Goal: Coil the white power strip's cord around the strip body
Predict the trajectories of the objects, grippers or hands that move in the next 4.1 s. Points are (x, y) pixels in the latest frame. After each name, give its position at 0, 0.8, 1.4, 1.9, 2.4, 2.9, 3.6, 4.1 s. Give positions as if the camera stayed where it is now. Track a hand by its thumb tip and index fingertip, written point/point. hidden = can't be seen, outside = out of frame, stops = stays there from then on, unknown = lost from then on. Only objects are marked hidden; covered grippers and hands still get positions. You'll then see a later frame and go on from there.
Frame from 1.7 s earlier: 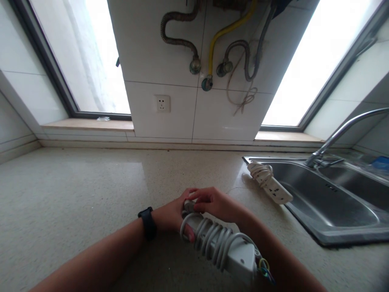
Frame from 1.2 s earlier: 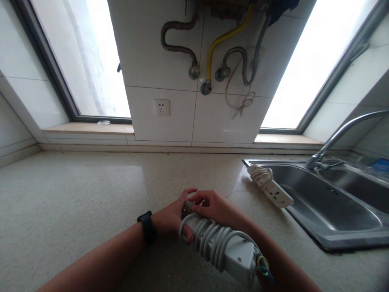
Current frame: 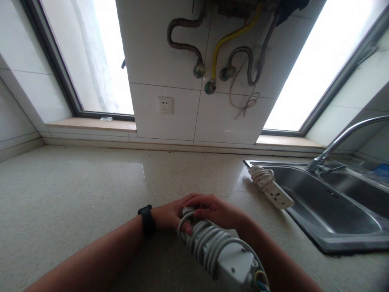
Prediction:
white power strip with blue sockets and coiled cord: (214, 249) (217, 240) (216, 238) (210, 253) (209, 252) (206, 254) (193, 218) (189, 222)
left hand: (189, 236)/(207, 200) (192, 222)/(207, 197) (190, 204)/(206, 199) (196, 202)/(201, 209) (196, 202)/(204, 206) (197, 214)/(201, 216) (191, 194)/(194, 184) (187, 193)/(193, 188)
right hand: (192, 215)/(183, 209) (195, 209)/(186, 206) (201, 209)/(191, 204) (196, 226)/(189, 209) (193, 212)/(182, 205) (193, 212)/(175, 207) (199, 189)/(192, 182) (194, 196)/(192, 185)

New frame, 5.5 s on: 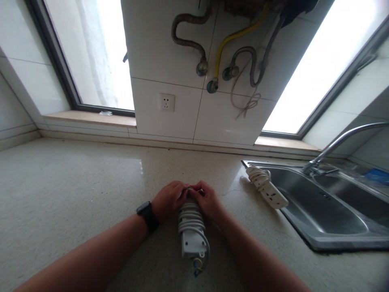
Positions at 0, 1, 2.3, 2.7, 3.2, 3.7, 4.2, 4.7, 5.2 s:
white power strip with blue sockets and coiled cord: (191, 225) (196, 219) (196, 223) (193, 223) (190, 222) stops
right hand: (190, 191)/(191, 192) (194, 187)/(191, 184) (193, 189)/(192, 190) (192, 189)/(192, 190) (195, 190)/(190, 184) (198, 187)/(196, 185) (198, 186)/(198, 183) (198, 186)/(198, 183) (194, 191)/(196, 181)

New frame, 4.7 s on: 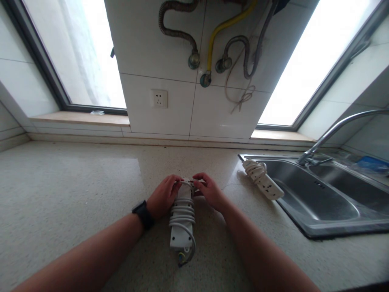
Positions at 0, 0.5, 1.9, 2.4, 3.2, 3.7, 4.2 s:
white power strip with blue sockets and coiled cord: (182, 215) (185, 215) (188, 220) (188, 224) (190, 226) (191, 231) (197, 233)
left hand: (181, 184)/(183, 183) (181, 184)/(182, 184) (187, 187)/(190, 183) (185, 186)/(187, 181) (194, 203)/(192, 180) (195, 205)/(196, 193) (197, 212)/(196, 188)
right hand: (193, 182)/(194, 179) (189, 187)/(192, 177) (190, 182)/(190, 186) (191, 181)/(190, 182) (195, 201)/(190, 186) (193, 192)/(187, 184) (189, 207)/(187, 195)

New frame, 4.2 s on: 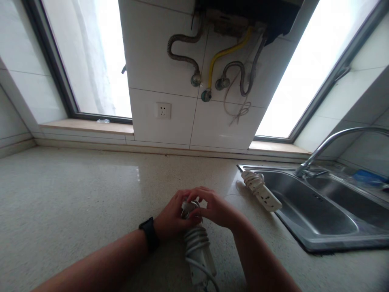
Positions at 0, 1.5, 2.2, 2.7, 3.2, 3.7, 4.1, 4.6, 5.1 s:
white power strip with blue sockets and coiled cord: (197, 243) (210, 217) (208, 205) (200, 225) (197, 219) (189, 208) (192, 209) (211, 199) (251, 189)
left hand: (197, 222)/(196, 197) (187, 204)/(194, 191) (199, 225)/(193, 196) (201, 236)/(205, 200) (201, 237)/(200, 197) (193, 215)/(187, 188) (189, 209)/(187, 187) (191, 206)/(193, 192) (201, 236)/(207, 228)
right hand: (189, 216)/(188, 204) (252, 241)/(227, 220) (247, 214)/(244, 204) (214, 206)/(217, 192) (208, 207)/(216, 187) (194, 233)/(218, 215) (191, 238)/(194, 217) (222, 223)/(217, 208) (258, 202)/(257, 194)

